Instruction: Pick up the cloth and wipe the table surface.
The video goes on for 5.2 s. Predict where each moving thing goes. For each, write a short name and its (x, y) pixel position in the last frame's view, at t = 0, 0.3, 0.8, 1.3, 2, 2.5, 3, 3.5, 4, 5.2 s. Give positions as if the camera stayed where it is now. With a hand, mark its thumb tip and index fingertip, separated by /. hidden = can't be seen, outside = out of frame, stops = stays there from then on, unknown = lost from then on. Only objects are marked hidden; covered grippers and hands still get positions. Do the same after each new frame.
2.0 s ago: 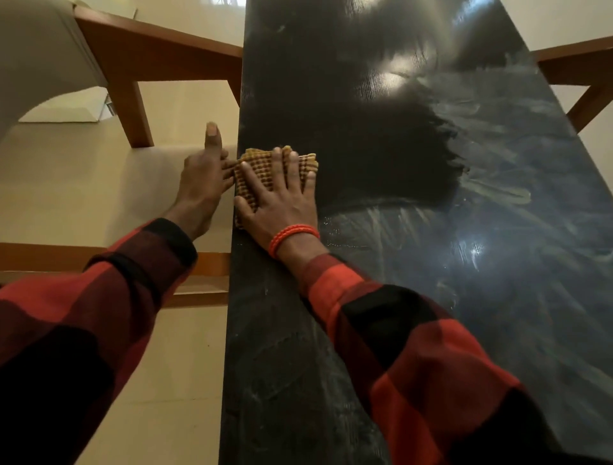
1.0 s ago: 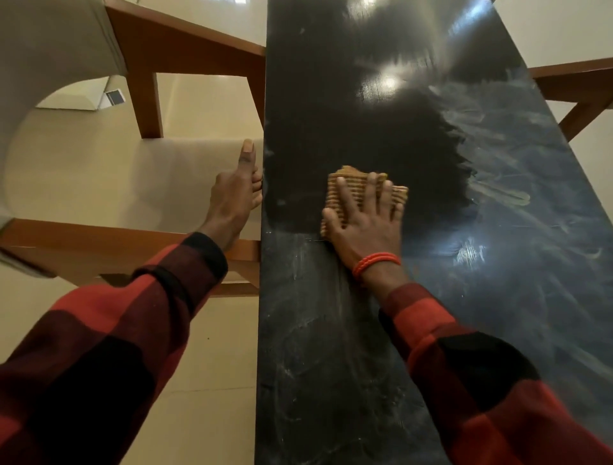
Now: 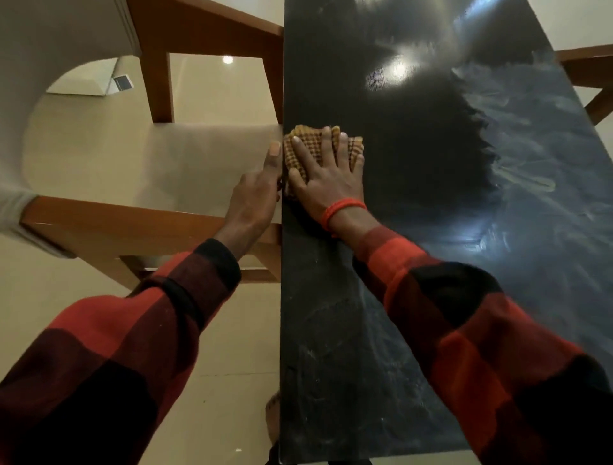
yellow-brown checkered cloth: (323, 156) (356, 209) (471, 226) (361, 231) (357, 238) (480, 264) (366, 259) (317, 274) (466, 290) (326, 388)
left hand: (276, 144)/(300, 168) (294, 182)/(307, 196) (302, 204)/(316, 217) (288, 204)/(324, 223) (275, 221)/(279, 222) (281, 226)/(285, 223) (269, 239)/(277, 236) (267, 259)/(293, 272) (290, 289)/(309, 303) (258, 383)/(286, 360)
right hand: (293, 170)/(299, 137) (326, 227)/(332, 188) (439, 235)/(460, 199) (331, 248)/(341, 204) (330, 255)/(339, 212) (447, 271)/(466, 235) (334, 273)/(347, 230) (283, 297)/(293, 250) (432, 301)/(448, 259) (289, 418)/(301, 357)

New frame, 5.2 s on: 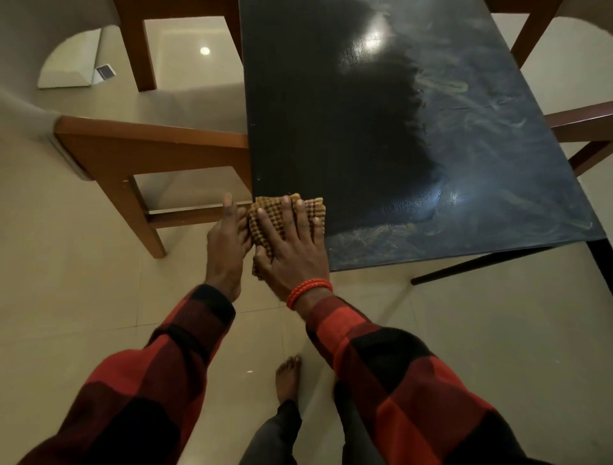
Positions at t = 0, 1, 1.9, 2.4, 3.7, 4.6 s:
yellow-brown checkered cloth: (286, 228) (387, 223) (441, 199) (498, 125) outside outside
left hand: (230, 198)/(254, 206) (268, 208)/(268, 205) (412, 191)/(395, 171) (470, 114)/(444, 118) (424, 18)/(411, 7) (388, 4)/outside
right hand: (262, 247)/(266, 208) (364, 237)/(376, 204) (416, 215)/(423, 184) (519, 114)/(492, 103) outside (389, 8)/outside

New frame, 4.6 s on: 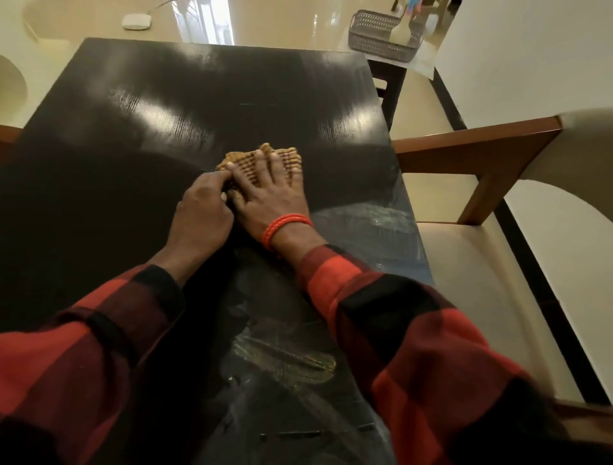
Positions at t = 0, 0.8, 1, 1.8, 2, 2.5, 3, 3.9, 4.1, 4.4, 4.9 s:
yellow-brown checkered cloth: (261, 173) (383, 173) (381, 194) (306, 224) (373, 228) (302, 239) (285, 264) (341, 294) (262, 327) (231, 357) (429, 345)
left hand: (222, 193)/(232, 174) (239, 210)/(249, 192) (234, 214)/(247, 192) (214, 243)/(224, 215) (212, 245)/(223, 216) (199, 245)/(211, 218) (214, 259)/(224, 230) (205, 308)/(222, 271) (173, 335)/(191, 293) (170, 363)/(190, 316) (201, 364)/(217, 321)
right hand: (234, 192)/(235, 163) (362, 179)/(367, 153) (357, 201)/(362, 172) (276, 236)/(282, 203) (343, 233)/(355, 201) (270, 252)/(278, 214) (253, 288)/(257, 247) (304, 311)/(313, 266) (219, 359)/(229, 305) (187, 392)/(197, 334) (396, 358)/(407, 308)

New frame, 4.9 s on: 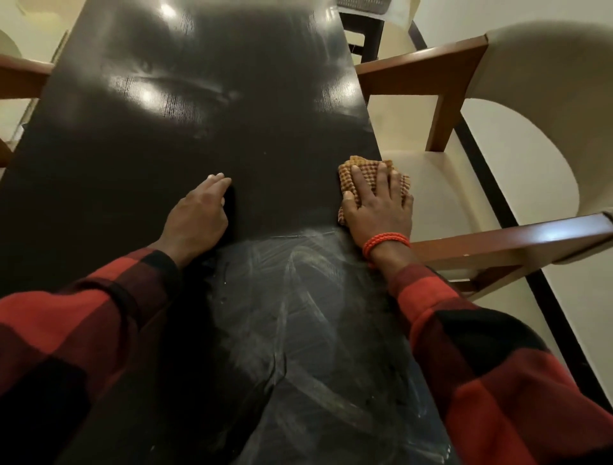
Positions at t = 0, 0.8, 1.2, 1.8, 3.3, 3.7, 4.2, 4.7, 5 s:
yellow-brown checkered cloth: (374, 187) (257, 218) (231, 232) (357, 217) (360, 249) (383, 252) (243, 315) (322, 298) (390, 284)
left hand: (216, 197)/(225, 176) (175, 208)/(189, 181) (186, 217)/(194, 189) (217, 220)/(230, 196) (218, 263)/(230, 234) (209, 269)/(219, 239) (187, 286)/(199, 255) (240, 318)/(233, 278) (264, 337)/(256, 290)
right hand: (351, 196)/(359, 166) (227, 242)/(230, 204) (202, 258)/(202, 221) (333, 230)/(337, 195) (334, 262)/(337, 226) (359, 263)/(364, 227) (214, 359)/(212, 310) (297, 327)/(298, 283) (362, 300)/(366, 259)

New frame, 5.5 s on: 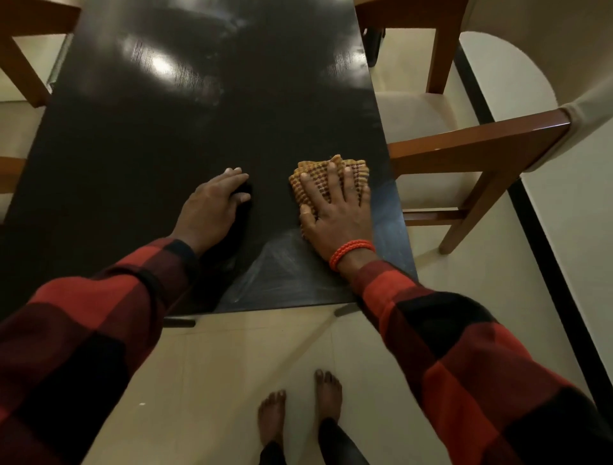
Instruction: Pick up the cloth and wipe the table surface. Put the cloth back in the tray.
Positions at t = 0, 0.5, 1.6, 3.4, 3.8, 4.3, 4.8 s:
yellow-brown checkered cloth: (329, 188) (212, 273) (380, 258) outside outside outside outside
left hand: (245, 195)/(245, 171) (188, 220)/(200, 198) (277, 231)/(287, 205) outside outside outside outside
right hand: (306, 208)/(307, 173) (192, 310)/(187, 272) (354, 275)/(365, 236) unknown

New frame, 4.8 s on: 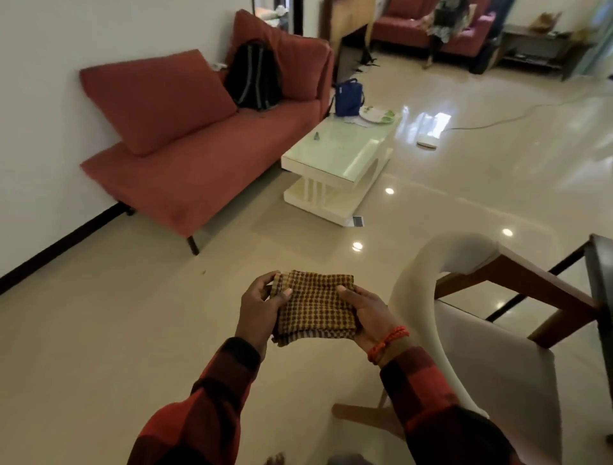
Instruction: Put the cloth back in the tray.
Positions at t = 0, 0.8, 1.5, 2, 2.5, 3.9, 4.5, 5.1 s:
yellow-brown checkered cloth: (314, 306) (381, 148) (485, 110) (558, 110) outside outside outside outside
left hand: (287, 290)/(281, 273) (372, 133)/(374, 124) (483, 98)/(488, 94) (558, 100)/(564, 96) outside outside outside outside
right hand: (339, 292)/(329, 291) (398, 150)/(393, 150) (501, 112)/(499, 114) (574, 114)/(574, 115) outside outside outside outside

